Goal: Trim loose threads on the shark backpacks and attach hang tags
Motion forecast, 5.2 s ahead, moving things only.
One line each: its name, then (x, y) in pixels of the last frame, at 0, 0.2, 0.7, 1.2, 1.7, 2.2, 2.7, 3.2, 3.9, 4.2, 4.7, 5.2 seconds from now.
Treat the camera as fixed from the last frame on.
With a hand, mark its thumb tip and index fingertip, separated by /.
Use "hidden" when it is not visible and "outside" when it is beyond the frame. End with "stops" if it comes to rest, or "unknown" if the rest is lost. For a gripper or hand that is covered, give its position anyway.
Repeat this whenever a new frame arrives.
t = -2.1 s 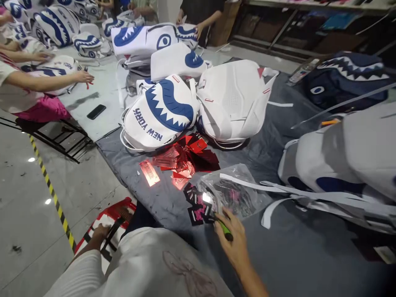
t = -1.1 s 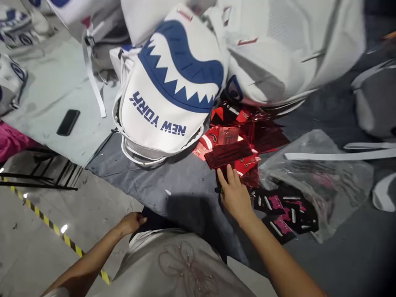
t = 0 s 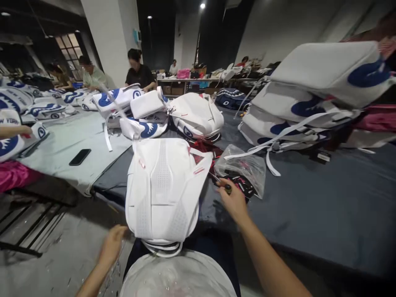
white shark backpack with NEW YORK print: (165, 191) (155, 192) (175, 195) (170, 198) (174, 197) (163, 189) (174, 197) (171, 188) (170, 184) (169, 179) (169, 192) (170, 197)
green pen-shaped thread trimming tool: (223, 185) (200, 185) (185, 206) (210, 208) (209, 220) (208, 208) (210, 196) (212, 184) (211, 181) (212, 180) (210, 186) (203, 203)
left hand: (93, 216)/(93, 216) (150, 223)/(154, 206) (182, 235)/(188, 227) (206, 184)/(198, 180) (195, 171)/(188, 168) (193, 176)/(185, 173) (193, 184)/(192, 178) (193, 180)/(190, 182) (192, 178)/(190, 181) (190, 177)/(189, 181) (188, 181)/(186, 179) (184, 190)/(182, 189)
right hand: (219, 185)/(217, 179) (190, 180)/(191, 169) (192, 191)/(183, 191) (202, 212)/(205, 202) (203, 217)/(205, 210) (204, 210)/(206, 199) unknown

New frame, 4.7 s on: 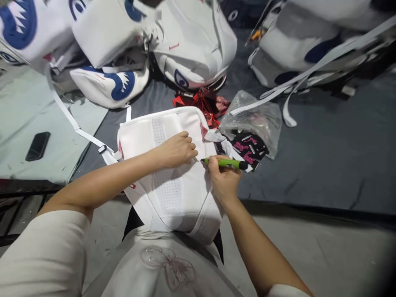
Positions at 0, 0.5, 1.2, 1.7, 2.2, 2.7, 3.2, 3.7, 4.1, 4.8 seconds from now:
white shark backpack with NEW YORK print: (168, 172) (172, 216) (180, 214) (182, 199) (183, 196) (170, 200) (171, 199) (169, 196) (165, 203) (186, 181)
green pen-shaped thread trimming tool: (225, 163) (246, 242) (194, 210) (202, 171) (192, 158) (192, 176) (195, 180) (188, 178) (186, 182) (185, 183)
left hand: (192, 158)/(188, 155) (196, 195)/(191, 193) (178, 173)/(191, 136) (176, 166)/(186, 139) (173, 164)/(179, 137) (175, 164)/(178, 137) (173, 165)/(176, 137) (170, 164)/(173, 135) (168, 163)/(173, 136) (166, 162)/(174, 137)
right hand: (210, 156)/(209, 161) (210, 211)/(213, 210) (183, 202)/(178, 198) (185, 177)/(187, 163) (183, 166)/(186, 148) (186, 178)/(183, 174) (190, 183)/(183, 178) (183, 181)/(177, 177) (183, 183)/(177, 183) (183, 185)/(182, 183)

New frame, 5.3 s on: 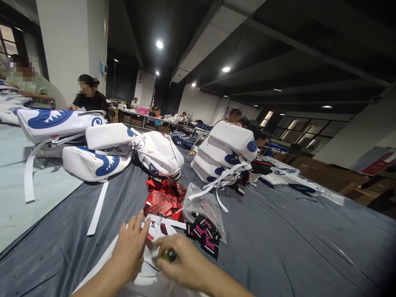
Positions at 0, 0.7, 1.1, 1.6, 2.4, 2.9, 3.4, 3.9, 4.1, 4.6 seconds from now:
white shark backpack with NEW YORK print: (152, 262) (147, 250) (149, 246) (152, 247) (152, 245) (153, 247) (154, 246) (159, 246) (157, 258) outside
green pen-shaped thread trimming tool: (168, 255) (183, 159) (181, 159) (184, 161) (184, 162) (184, 161) (184, 162) (183, 162) (169, 176) (165, 265)
left hand: (138, 251)/(149, 218) (143, 248)/(151, 218) (144, 248)/(151, 218) (145, 246)/(151, 218) (145, 243)/(150, 218) (143, 244)/(150, 218) (143, 246)/(150, 218) (141, 244)/(150, 219) (140, 248)/(149, 218) (138, 253)/(142, 214)
right hand: (164, 255)/(159, 256) (184, 166)/(186, 151) (182, 164)/(184, 150) (184, 166)/(187, 152) (184, 167)/(188, 153) (184, 167)/(188, 154) (184, 167)/(188, 154) (182, 169)/(183, 159) (167, 176)/(169, 173) (159, 269)/(153, 262)

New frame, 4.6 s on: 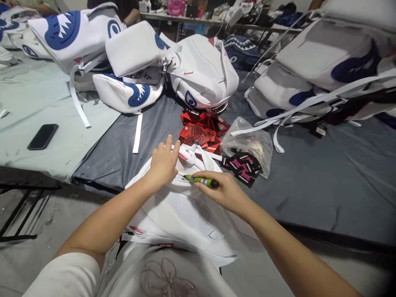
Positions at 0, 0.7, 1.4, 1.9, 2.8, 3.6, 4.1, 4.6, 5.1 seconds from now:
white shark backpack with NEW YORK print: (183, 205) (183, 204) (192, 216) (192, 210) (189, 204) (177, 198) (177, 196) (179, 196) (180, 194)
green pen-shaped thread trimming tool: (202, 181) (188, 183) (174, 177) (166, 174) (154, 175) (163, 180) (160, 184) stops
left hand: (176, 170)/(178, 141) (176, 169)/(179, 142) (161, 177)/(163, 146) (159, 178)/(169, 143) (146, 178)/(151, 146) (144, 175)/(154, 146) stops
right hand: (196, 183)/(190, 177) (187, 184)/(184, 183) unknown

